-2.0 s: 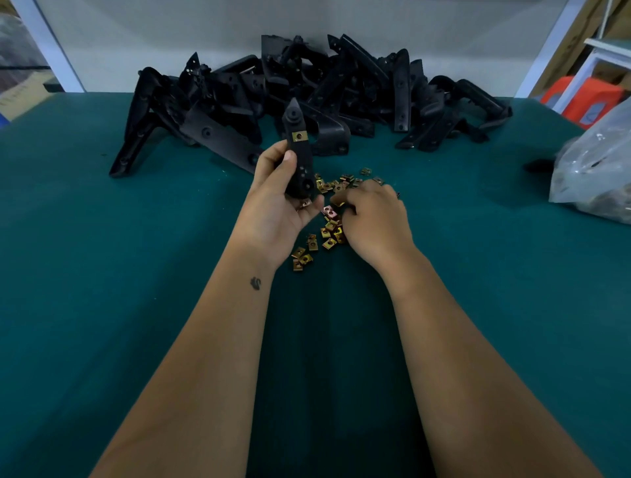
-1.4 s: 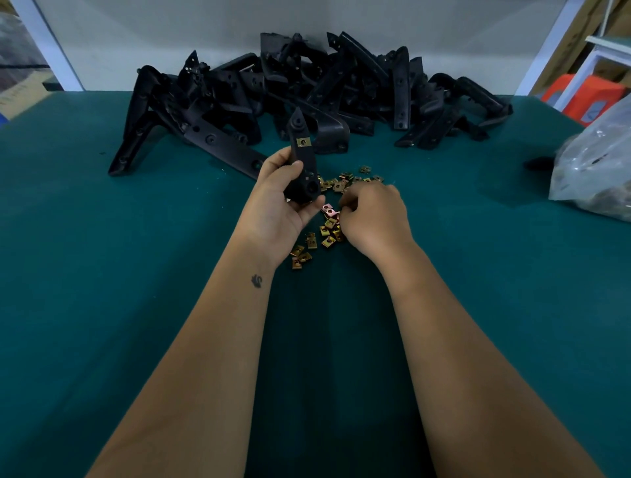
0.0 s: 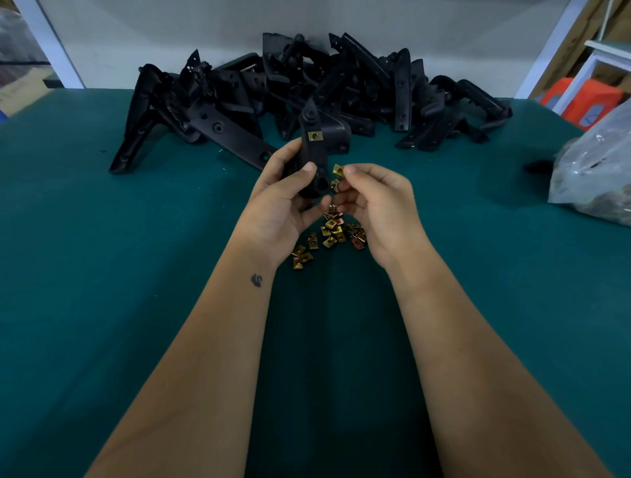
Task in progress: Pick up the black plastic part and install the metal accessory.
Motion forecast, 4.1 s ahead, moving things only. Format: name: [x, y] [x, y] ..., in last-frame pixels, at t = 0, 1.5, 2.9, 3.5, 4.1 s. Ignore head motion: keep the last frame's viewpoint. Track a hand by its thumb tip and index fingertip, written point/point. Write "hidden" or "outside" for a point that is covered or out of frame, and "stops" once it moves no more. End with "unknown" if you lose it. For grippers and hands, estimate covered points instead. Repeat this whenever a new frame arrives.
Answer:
black angled plastic bracket: [314, 160] [330, 178] [309, 160] [320, 163] [319, 161]
small brass clip nut: [338, 171] hidden [324, 170] [334, 174] [333, 172]
left hand: [315, 168]/[311, 141] [332, 190]/[338, 157] [311, 169]/[308, 144] [318, 172]/[319, 150] [317, 169]/[320, 147]
right hand: [345, 173]/[338, 174] [332, 197]/[345, 205] [316, 178]/[321, 179] [319, 178]/[338, 201] [320, 177]/[336, 183]

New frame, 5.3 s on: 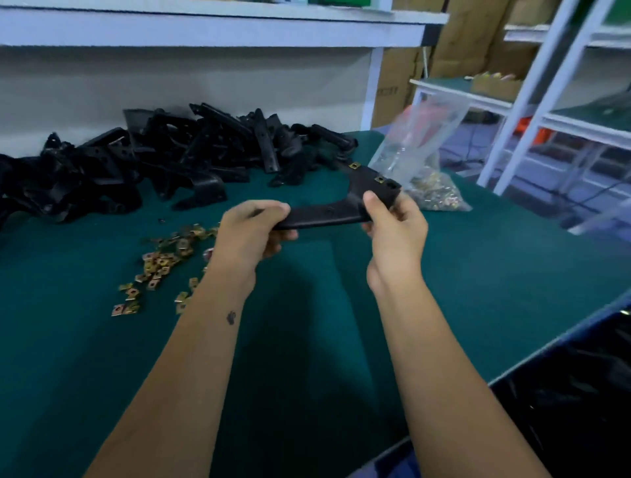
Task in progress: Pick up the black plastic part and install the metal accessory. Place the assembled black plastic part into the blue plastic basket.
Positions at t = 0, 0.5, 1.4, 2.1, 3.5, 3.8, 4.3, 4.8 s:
black angled plastic bracket: [345, 205] outside outside hidden hidden hidden hidden hidden
black angled plastic bracket: [204, 188] [204, 188] [204, 188] [204, 188] [204, 188] [211, 186] [210, 185] [58, 220]
left hand: [282, 205]/[286, 209] outside outside [400, 241]/[424, 242] [213, 250]/[207, 242] [211, 249]/[207, 242] [202, 212]/[207, 202] [93, 223]/[85, 220]
right hand: [365, 197]/[368, 193] outside outside [415, 194]/[421, 170] [217, 189]/[214, 180] [222, 192]/[218, 186] [226, 206]/[219, 189] [260, 208]/[254, 189]

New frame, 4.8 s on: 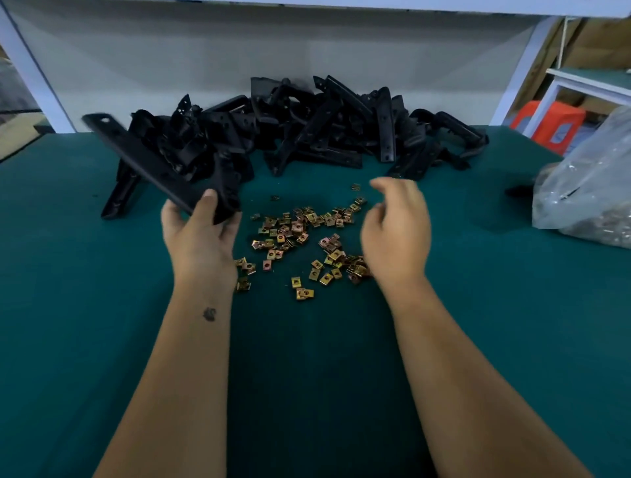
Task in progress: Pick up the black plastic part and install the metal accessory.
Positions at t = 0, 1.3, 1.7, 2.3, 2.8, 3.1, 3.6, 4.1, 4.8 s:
black angled plastic bracket: [182, 187] [231, 206] [244, 209] [263, 202] [277, 203] stops
left hand: [212, 195]/[205, 190] [255, 210]/[247, 200] [261, 218]/[254, 200] [284, 217]/[278, 197] [295, 222]/[293, 196] [293, 210]/[270, 179] [313, 203]/[266, 169] [311, 201]/[281, 174] [319, 205]/[289, 182]
right hand: [381, 205]/[376, 181] [372, 218]/[361, 204] [339, 237]/[333, 234] [334, 198]/[333, 193] [343, 195]/[339, 188] [330, 204]/[330, 194] [323, 205]/[323, 198] [324, 204]/[326, 206] [323, 202]/[332, 209]

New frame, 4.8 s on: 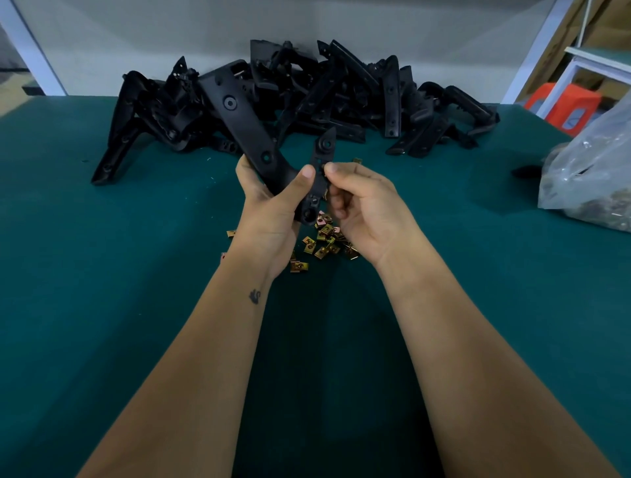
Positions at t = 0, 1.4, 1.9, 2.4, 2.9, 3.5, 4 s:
black angled plastic bracket: [276, 172] [166, 177] [167, 181] [251, 174] [267, 178] [280, 176] [276, 180]
small brass clip nut: [325, 169] [199, 149] [197, 149] [280, 157] [269, 140] [275, 139] [275, 139]
small brass clip nut: hidden [227, 255] [263, 218] [300, 178] [304, 164] [307, 171] [308, 173]
left hand: [316, 174]/[286, 149] [193, 175]/[178, 171] [194, 177]/[182, 176] [255, 179]/[224, 161] [259, 164]/[286, 159] [264, 154]/[281, 158] [270, 158]/[280, 151]
right hand: [321, 171]/[329, 178] [319, 218]/[301, 219] [220, 247]/[229, 240] [303, 184]/[297, 174] [308, 178]/[305, 164] [307, 184]/[306, 166] [310, 177]/[307, 171]

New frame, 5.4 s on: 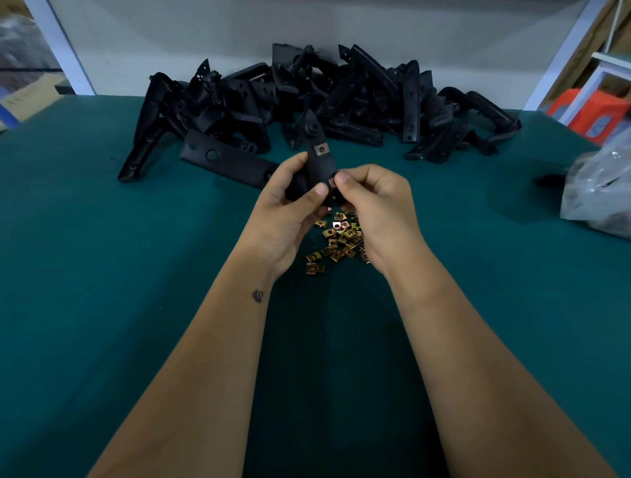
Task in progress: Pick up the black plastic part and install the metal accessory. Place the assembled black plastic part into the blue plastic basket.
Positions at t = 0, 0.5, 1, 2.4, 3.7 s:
black angled plastic bracket: [308, 175] [309, 175] [316, 178] outside hidden
small brass clip nut: [321, 149] [317, 142] [336, 140] hidden hidden
small brass clip nut: [332, 182] [336, 171] [357, 168] hidden hidden
left hand: [323, 188]/[316, 154] [313, 186]/[312, 153] [287, 177]/[276, 142] outside outside
right hand: [337, 177]/[333, 180] [320, 180]/[333, 173] [347, 174]/[352, 168] outside outside

